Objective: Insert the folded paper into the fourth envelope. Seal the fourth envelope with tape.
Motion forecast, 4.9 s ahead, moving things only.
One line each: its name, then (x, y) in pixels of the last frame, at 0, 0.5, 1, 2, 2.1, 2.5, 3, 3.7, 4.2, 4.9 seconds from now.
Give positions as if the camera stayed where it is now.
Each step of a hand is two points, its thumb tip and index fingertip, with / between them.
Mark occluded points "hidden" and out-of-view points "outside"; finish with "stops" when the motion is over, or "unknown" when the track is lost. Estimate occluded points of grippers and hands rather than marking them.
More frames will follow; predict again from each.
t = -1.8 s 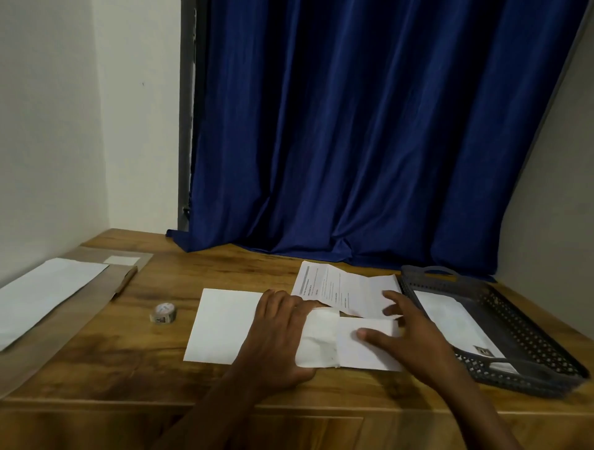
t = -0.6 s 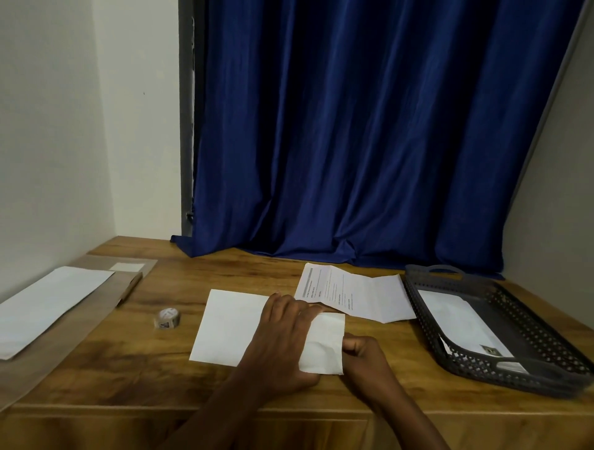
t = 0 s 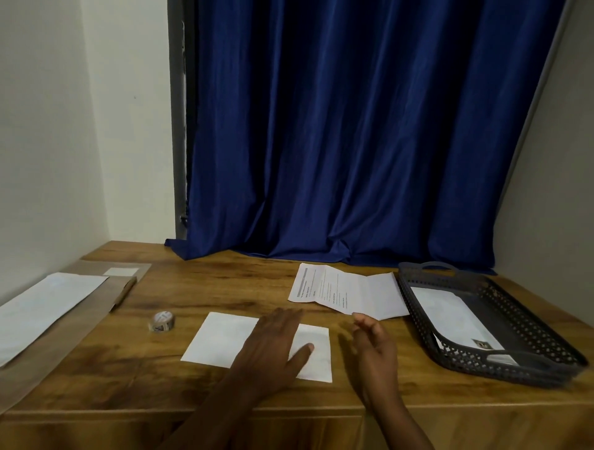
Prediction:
white envelope: (258, 345) (259, 347) (261, 350) (271, 342) (271, 352) (276, 361) (268, 360) stops
small tape roll: (162, 322) (162, 322) (162, 322) (162, 322) (162, 322) (162, 322) (162, 322) (163, 322) (205, 293) (301, 330)
left hand: (316, 345)/(304, 307) (292, 345)/(284, 319) (263, 397)/(250, 333) (216, 324)/(201, 292) (224, 337)/(208, 299) (243, 342)/(241, 308) (264, 364)/(258, 325) (179, 331)/(174, 289) (215, 296)/(212, 284) (300, 330)/(301, 316)
right hand: (356, 325)/(353, 314) (286, 370)/(291, 336) (280, 381)/(290, 337) (323, 330)/(329, 311) (315, 341)/(328, 318) (313, 333)/(321, 311) (284, 356)/(294, 327) (293, 356)/(306, 325) (295, 355)/(307, 324) (314, 335)/(312, 332)

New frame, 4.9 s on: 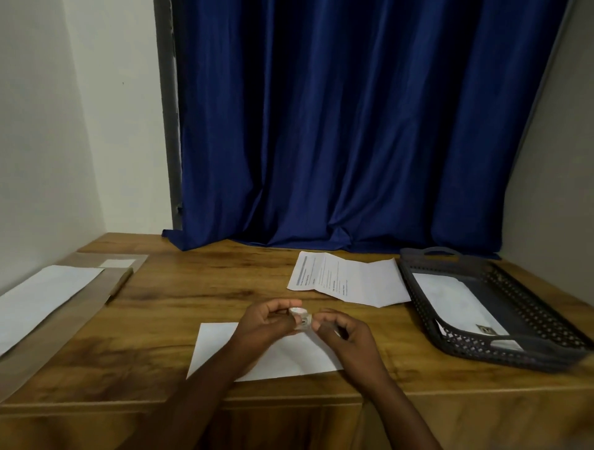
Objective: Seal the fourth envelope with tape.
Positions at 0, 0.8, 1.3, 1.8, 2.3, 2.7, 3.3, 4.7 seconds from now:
small tape roll: (299, 318) (303, 323) (290, 311) (215, 299) stops
stamp-like piece of tape: hidden (319, 324) (331, 317) (323, 323) (313, 333) (315, 322) (309, 330) (309, 333)
left hand: (299, 319)/(300, 304) (304, 333)/(304, 308) (295, 321)/(292, 296) (223, 304)/(212, 278) (297, 342)/(295, 315) (302, 352)/(300, 328) (302, 352)/(305, 320) (301, 354)/(310, 328)
right hand: (313, 324)/(310, 320) (323, 326)/(320, 325) (332, 319)/(330, 319) (326, 322)/(325, 326) (316, 332)/(314, 333) (317, 315)/(319, 318) (309, 325)/(307, 322) (298, 324)/(310, 308)

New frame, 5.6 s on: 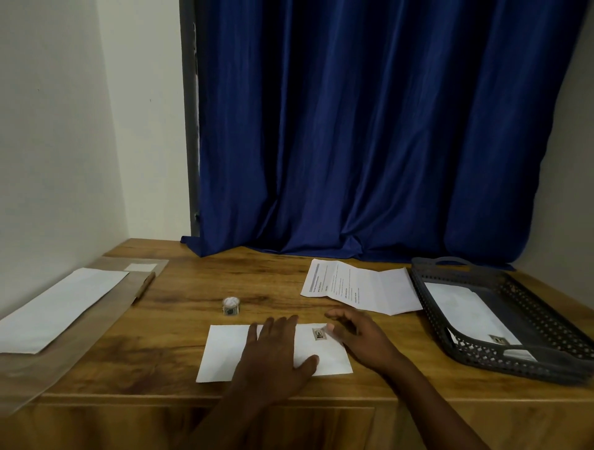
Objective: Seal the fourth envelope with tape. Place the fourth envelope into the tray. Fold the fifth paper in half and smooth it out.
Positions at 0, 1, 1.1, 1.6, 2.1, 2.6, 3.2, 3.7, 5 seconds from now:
white envelope: (275, 351) (284, 353) (286, 354) (399, 301) (479, 303) (470, 316) stops
stamp-like piece of tape: (319, 333) (332, 339) (334, 341) (452, 321) (510, 324) (492, 339) stops
printed paper sheet: (361, 287) (361, 287) (361, 287) (361, 287) (361, 287) (361, 287) (359, 289) (334, 345) (324, 351)
left hand: (317, 355)/(297, 312) (325, 363)/(299, 299) (326, 364)/(301, 299) (323, 352)/(310, 309) (351, 344)/(337, 316) (351, 344)/(338, 315) (332, 316)/(316, 293) (290, 344)/(286, 322) (302, 349)/(292, 314)
right hand: (326, 325)/(326, 314) (288, 331)/(297, 330) (291, 332)/(301, 332) (410, 285)/(411, 286) (486, 292)/(497, 290) (471, 280)/(476, 282) (325, 319)/(339, 304) (309, 389)/(307, 356) (320, 345)/(324, 320)

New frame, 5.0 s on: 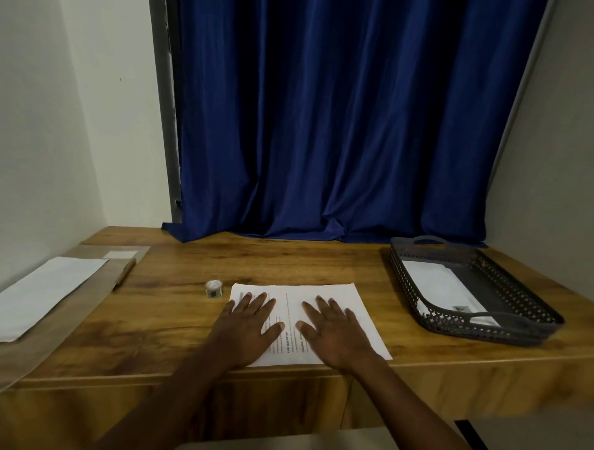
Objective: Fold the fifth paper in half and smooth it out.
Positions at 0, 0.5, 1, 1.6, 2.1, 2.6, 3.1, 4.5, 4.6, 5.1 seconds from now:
printed paper sheet: (302, 324) (295, 324) (288, 321) (265, 310) (234, 318) (276, 316) (284, 322) (283, 315) (281, 312) (286, 326)
left hand: (283, 325)/(274, 294) (272, 324)/(262, 293) (272, 325)/(261, 294) (278, 324)/(261, 294) (226, 281)/(235, 275) (252, 299)/(253, 286) (271, 342)/(273, 305) (247, 283)/(251, 278) (248, 287)/(251, 277) (245, 315)/(254, 311)
right hand: (301, 321)/(306, 299) (350, 306)/(355, 318) (344, 315)/(370, 300) (286, 292)/(294, 268) (273, 312)/(263, 314) (292, 334)/(292, 327) (270, 327)/(268, 303) (327, 290)/(342, 294) (318, 295)/(322, 296) (325, 315)/(314, 304)

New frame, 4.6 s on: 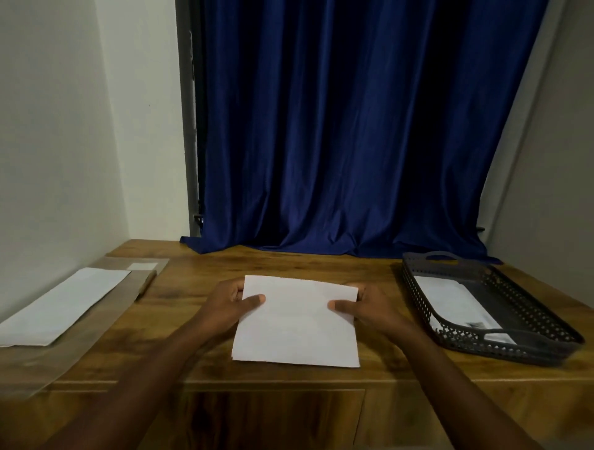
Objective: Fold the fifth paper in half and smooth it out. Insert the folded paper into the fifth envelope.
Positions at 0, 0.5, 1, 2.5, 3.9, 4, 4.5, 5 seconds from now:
printed paper sheet: (298, 321) (304, 337) (312, 343) (328, 362) (304, 336) (305, 335) (307, 336) (309, 339)
white envelope: (61, 303) (61, 303) (61, 303) (61, 303) (72, 296) (75, 295) (57, 256) (194, 223)
left hand: (263, 299)/(266, 290) (260, 327)/(269, 323) (280, 348)/(290, 320) (296, 360)/(300, 321) (92, 309)/(73, 306) (84, 309)/(70, 305) (39, 248)/(32, 268) (190, 253)/(191, 246)
right hand: (331, 308)/(335, 309) (338, 328)/(327, 318) (337, 346)/(326, 330) (303, 345)/(314, 346) (299, 311)/(303, 308) (300, 309)/(303, 306) (302, 309)/(309, 292) (308, 312)/(296, 310)

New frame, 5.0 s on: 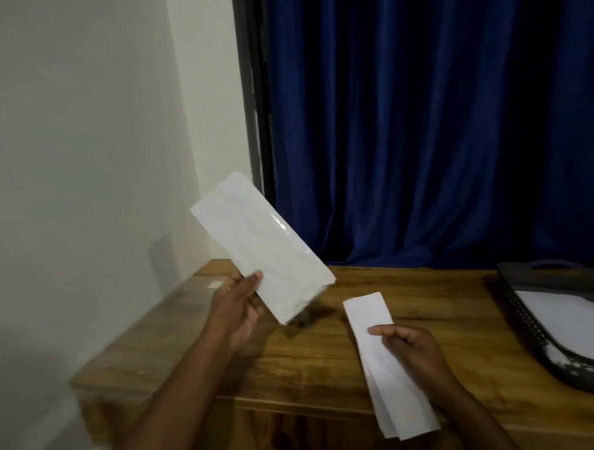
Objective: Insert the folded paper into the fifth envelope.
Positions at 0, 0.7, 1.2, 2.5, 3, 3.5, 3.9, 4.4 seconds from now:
printed paper sheet: (387, 366) (423, 415) (424, 416) (416, 398) (414, 396) (476, 391) (467, 398) (460, 395)
white envelope: (263, 247) (342, 342) (329, 349) (312, 354) (308, 354) (304, 354) (306, 361) (311, 362)
left hand: (261, 275)/(261, 267) (366, 414)/(360, 419) (397, 407)/(386, 317) (392, 397)/(372, 321) (393, 390)/(369, 317) (386, 391)/(361, 311) (381, 371)/(366, 333) (391, 401)/(376, 334)
right hand: (383, 334)/(369, 332) (386, 345)/(379, 349) (380, 347)/(380, 360) (368, 353)/(372, 355) (371, 346)/(383, 360) (444, 360)/(431, 346) (435, 366)/(427, 363) (430, 361)/(425, 360)

